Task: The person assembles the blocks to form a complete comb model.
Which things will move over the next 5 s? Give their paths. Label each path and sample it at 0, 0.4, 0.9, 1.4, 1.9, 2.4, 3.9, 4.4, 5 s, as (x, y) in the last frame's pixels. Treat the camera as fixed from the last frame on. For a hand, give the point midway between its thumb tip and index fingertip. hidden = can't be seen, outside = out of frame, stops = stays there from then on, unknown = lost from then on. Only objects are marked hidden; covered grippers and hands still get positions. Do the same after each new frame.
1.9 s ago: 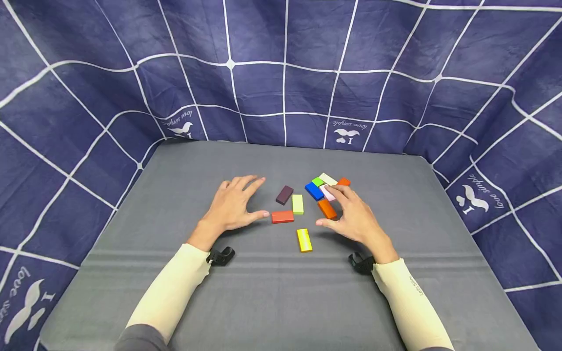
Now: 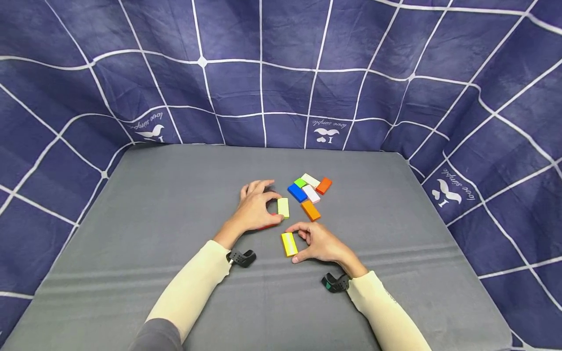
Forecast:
pale yellow-green block: (283, 208) (282, 204) (261, 194) (232, 186) (214, 188) (210, 190) (214, 192) stops
bright yellow block: (289, 244) (288, 241) (272, 227) (242, 216) (222, 212) (213, 213) stops
left hand: (279, 209) (277, 205) (257, 196) (227, 189) (208, 190) (204, 191) (206, 194) (203, 197) (209, 207)
right hand: (286, 251) (284, 247) (268, 233) (238, 222) (217, 218) (208, 218) (209, 214) (208, 216) (212, 211)

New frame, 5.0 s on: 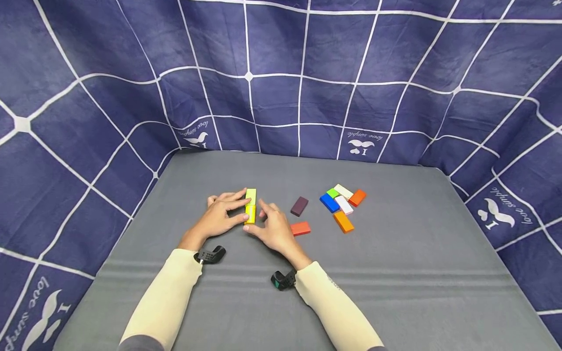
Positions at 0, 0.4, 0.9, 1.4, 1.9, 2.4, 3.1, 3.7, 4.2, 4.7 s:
dark purple block: (299, 206) (299, 206) (299, 206) (299, 204) (299, 204) (300, 201) (292, 194) (257, 211) (248, 228) (248, 231)
right hand: (248, 213) (282, 193) (297, 202) (297, 206) (297, 207) (298, 203) (288, 196) (252, 215) (244, 232) (244, 235)

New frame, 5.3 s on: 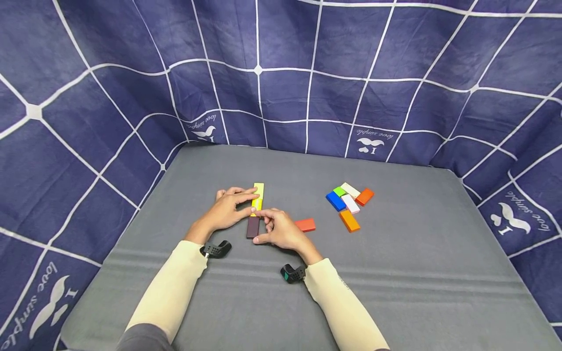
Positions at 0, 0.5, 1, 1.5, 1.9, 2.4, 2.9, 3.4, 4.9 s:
small bright green block: (340, 191) (340, 191) (340, 191) (340, 191) (340, 191) (338, 189) (335, 189) (335, 186) (274, 223)
right hand: (248, 229) (256, 212) (301, 189) (337, 182) (337, 189) (336, 190) (334, 190) (335, 187) (270, 225)

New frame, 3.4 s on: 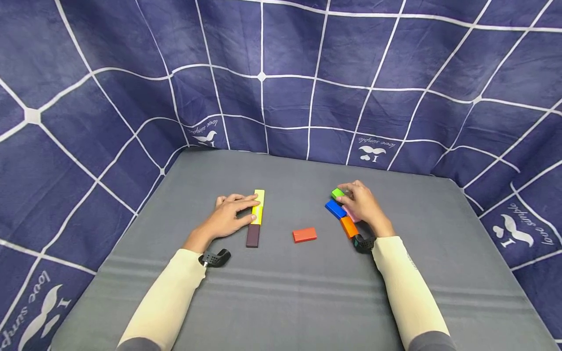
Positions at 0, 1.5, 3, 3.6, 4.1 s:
small bright green block: (337, 193) (276, 231) (251, 251) stops
right hand: (337, 194) (272, 233) (245, 256) (246, 258) (261, 247)

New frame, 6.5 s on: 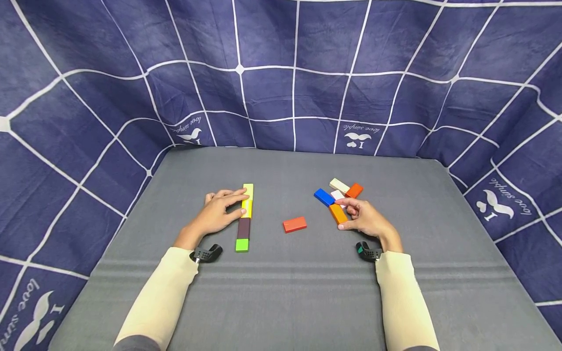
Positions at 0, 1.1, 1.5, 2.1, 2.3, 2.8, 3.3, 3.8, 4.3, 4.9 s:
light orange block: (338, 214) (339, 203) (324, 196) (285, 207) (270, 211) (244, 235) (240, 256) (240, 264) stops
right hand: (335, 218) (336, 207) (321, 200) (279, 211) (264, 216) (236, 240) (231, 263) (230, 270) stops

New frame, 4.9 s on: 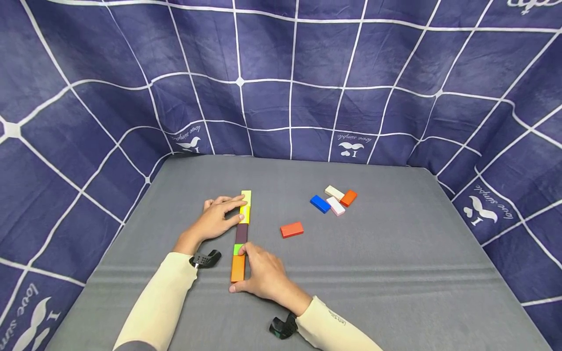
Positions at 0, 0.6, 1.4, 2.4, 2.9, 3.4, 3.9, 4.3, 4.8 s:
pale pink block: (335, 206) (335, 206) (335, 206) (335, 206) (335, 205) (337, 205) (337, 205) (334, 199) (322, 200)
right hand: (229, 275) (244, 262) (299, 203) (331, 207) (331, 209) (331, 209) (332, 209) (329, 201) (315, 203)

